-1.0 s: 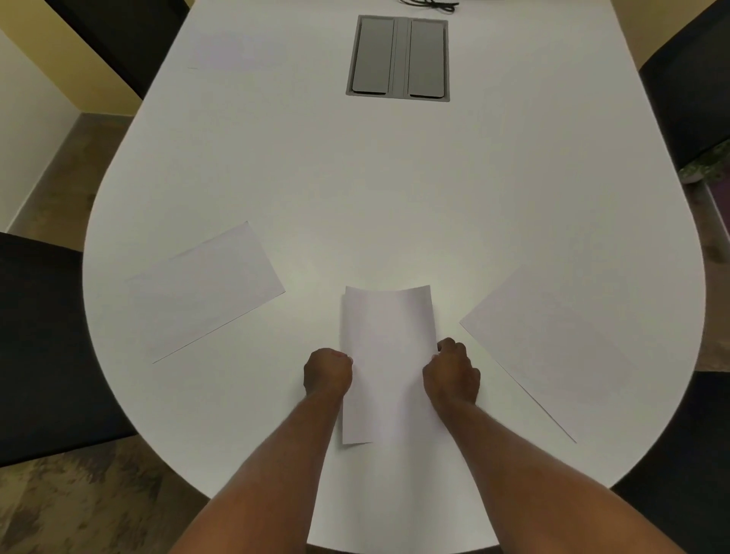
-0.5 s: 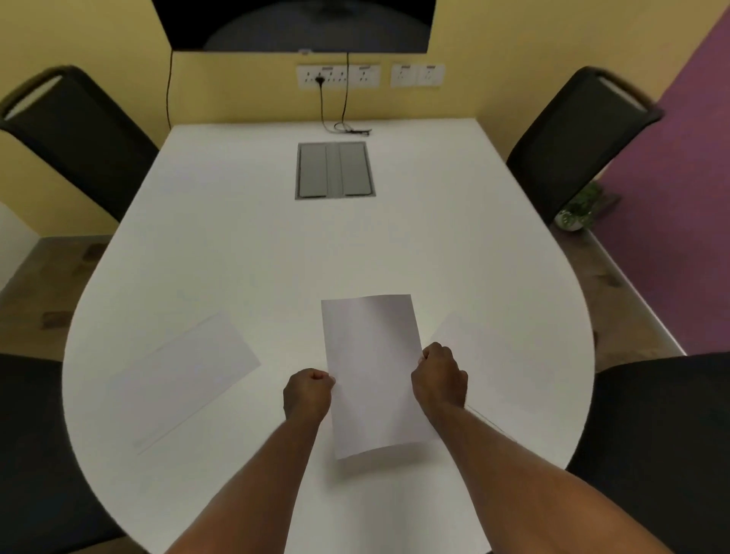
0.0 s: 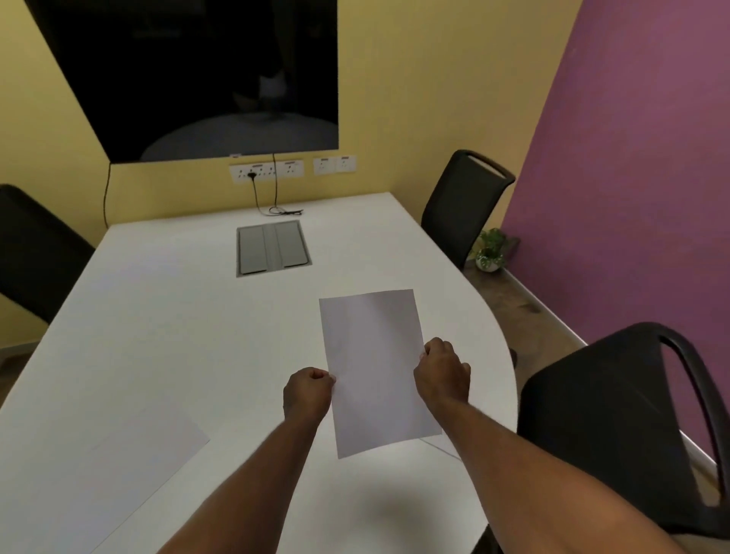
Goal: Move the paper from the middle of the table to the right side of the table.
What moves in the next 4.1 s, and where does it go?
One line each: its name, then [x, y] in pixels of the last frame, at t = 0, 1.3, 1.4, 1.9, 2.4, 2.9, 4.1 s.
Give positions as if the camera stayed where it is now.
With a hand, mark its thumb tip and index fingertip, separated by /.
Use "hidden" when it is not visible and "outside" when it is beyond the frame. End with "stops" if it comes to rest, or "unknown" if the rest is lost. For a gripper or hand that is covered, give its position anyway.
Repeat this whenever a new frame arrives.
white sheet of paper: [378, 372] [638, 267] [634, 258] [611, 213] [552, 179] [507, 159] [409, 201]
left hand: [333, 377]/[336, 382] [590, 267]/[592, 270] [590, 257]/[593, 259] [578, 215]/[580, 218] [535, 184]/[536, 185] [494, 169]/[495, 169] [417, 213]/[419, 212]
right hand: [433, 354]/[430, 354] [689, 260]/[686, 258] [685, 252]/[682, 251] [644, 204]/[639, 202] [569, 170]/[566, 170] [518, 148]/[517, 148] [399, 188]/[395, 188]

